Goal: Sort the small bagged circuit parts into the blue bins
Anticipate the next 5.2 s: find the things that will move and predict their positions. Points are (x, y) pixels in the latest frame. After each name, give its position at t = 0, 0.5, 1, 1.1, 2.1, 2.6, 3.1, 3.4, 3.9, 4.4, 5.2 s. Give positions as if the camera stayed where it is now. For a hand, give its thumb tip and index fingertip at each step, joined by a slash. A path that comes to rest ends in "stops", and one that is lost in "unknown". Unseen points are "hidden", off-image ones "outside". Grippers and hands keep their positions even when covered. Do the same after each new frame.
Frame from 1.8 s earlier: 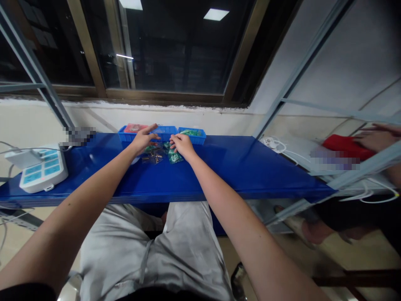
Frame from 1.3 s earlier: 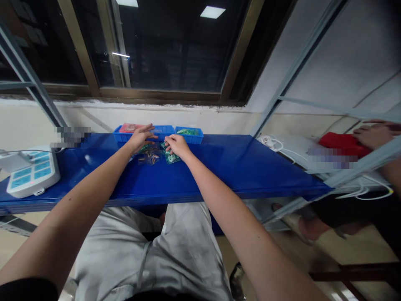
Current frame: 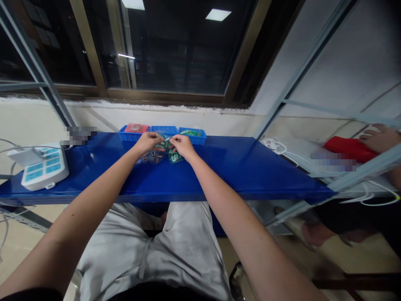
bagged green circuit board: (165, 145) (169, 147) (166, 145) (166, 144) (164, 142) (193, 134) stops
bagged green circuit board: hidden hidden hidden hidden hidden (179, 146) (179, 146) (178, 147) (172, 143) (168, 147) (168, 146)
left hand: (166, 139)/(162, 140) (166, 142)/(160, 147) (165, 140)/(164, 144) (165, 137)/(166, 141) (164, 141)/(159, 134) (159, 143)/(160, 141) (160, 147)/(161, 148) (162, 149)/(164, 149) (166, 146)/(165, 146) (166, 142)/(162, 146) (165, 139)/(164, 142)
right hand: (170, 140)/(169, 141) (173, 139)/(172, 142) (172, 138)/(171, 141) (173, 134)/(172, 140) (170, 143)/(167, 138) (196, 135)/(196, 130) (195, 136)/(191, 133) (180, 150)/(177, 145) (177, 139)/(176, 139) (170, 142)/(171, 147) (171, 140)/(172, 142)

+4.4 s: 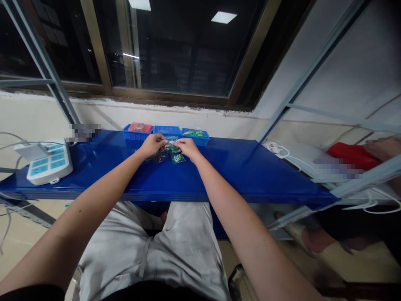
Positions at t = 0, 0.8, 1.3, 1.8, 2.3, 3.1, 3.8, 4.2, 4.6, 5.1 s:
bagged green circuit board: (171, 147) (171, 145) (170, 144) (170, 145) (207, 130) (209, 131) (197, 134) stops
left hand: (169, 142)/(165, 145) (168, 138)/(167, 142) (168, 143)/(166, 136) (166, 143)/(165, 140) (163, 141)/(164, 138) (162, 142)/(165, 141) (169, 154)/(168, 147) (163, 152)/(166, 147) (162, 145)/(165, 146) (169, 139)/(166, 141)
right hand: (173, 142)/(174, 146) (174, 140)/(175, 142) (172, 143)/(176, 137) (172, 140)/(174, 142) (210, 131)/(213, 132) (210, 133)/(210, 136) (172, 149)/(171, 147) (172, 150)/(171, 150) (172, 147)/(172, 148) (171, 143)/(171, 147)

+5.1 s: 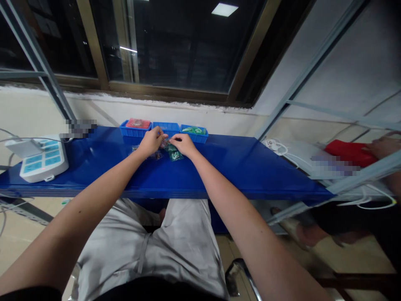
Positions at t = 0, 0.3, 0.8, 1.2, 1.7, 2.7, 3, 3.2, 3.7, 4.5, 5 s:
clear bag of small parts: (165, 141) (169, 143) (169, 143) (168, 140) (168, 140) (157, 130) hidden hidden hidden hidden hidden
clear bag of small parts: hidden hidden hidden hidden hidden hidden hidden hidden (162, 149) (165, 140) (173, 136)
left hand: (167, 136)/(164, 138) (166, 142)/(166, 140) (166, 140)/(167, 141) (167, 133)/(165, 136) (167, 138)/(165, 137) (155, 121)/(156, 121) (160, 124)/(161, 124) (157, 133)/(157, 134) (162, 147)/(163, 146) (168, 133)/(166, 134) (170, 138)/(169, 135)
right hand: (170, 140)/(169, 143) (174, 138)/(173, 140) (172, 136)/(172, 138) (171, 134)/(172, 136) (173, 140)/(174, 138) (176, 140)/(172, 140) (175, 140)/(172, 142) (175, 142)/(172, 142) (175, 143)/(171, 144) (172, 141)/(172, 142) (178, 137)/(179, 137)

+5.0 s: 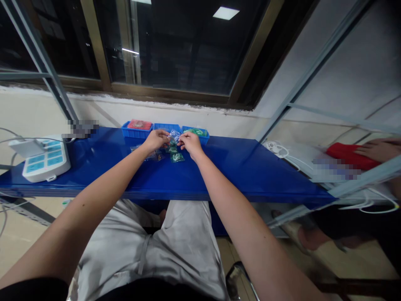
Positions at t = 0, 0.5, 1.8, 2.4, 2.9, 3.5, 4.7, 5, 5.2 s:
clear bag of small parts: (174, 137) (172, 138) (174, 138) (174, 139) (162, 132) (163, 130) hidden hidden hidden
clear bag of small parts: hidden hidden hidden hidden hidden hidden (164, 140) (172, 139) (172, 139)
left hand: (171, 139)/(170, 136) (167, 135)/(169, 133) (170, 138)/(169, 135) (166, 142)/(171, 136) (162, 129)/(162, 131) (159, 128)/(161, 122) (164, 136)/(165, 137) (170, 135)/(171, 138) (169, 137)/(169, 141)

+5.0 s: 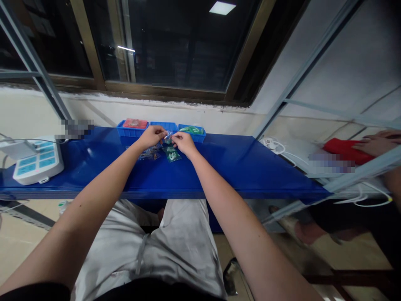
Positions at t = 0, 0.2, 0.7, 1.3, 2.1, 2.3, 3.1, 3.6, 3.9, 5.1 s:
clear bag of small parts: hidden hidden hidden hidden hidden hidden (157, 148) (156, 143) (166, 138) (172, 140)
left hand: (166, 134)/(166, 137) (165, 136)/(164, 139) (166, 135)/(167, 138) (168, 137)/(168, 133) (167, 135)/(166, 138) (165, 131)/(164, 133) (160, 143)/(160, 140) (157, 139)/(155, 138) (166, 131)/(164, 133) (170, 133)/(169, 136)

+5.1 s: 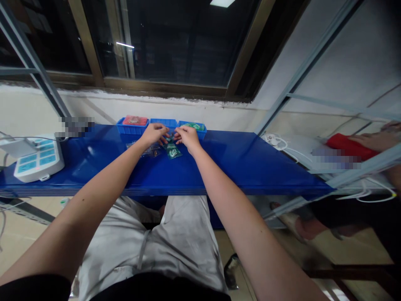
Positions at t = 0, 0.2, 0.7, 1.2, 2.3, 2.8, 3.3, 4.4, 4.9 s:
clear bag of small parts: hidden hidden hidden hidden (155, 146) (169, 137) (170, 137) (170, 134) (171, 133)
left hand: (170, 130)/(169, 133) (170, 131)/(166, 130) (169, 134)/(167, 133) (167, 131)/(165, 130) (157, 142)/(159, 137) (171, 133)/(171, 134) (168, 137)/(168, 138) (169, 132)/(164, 128) (169, 133)/(166, 131)
right hand: (175, 129)/(175, 132) (174, 132)/(176, 131) stops

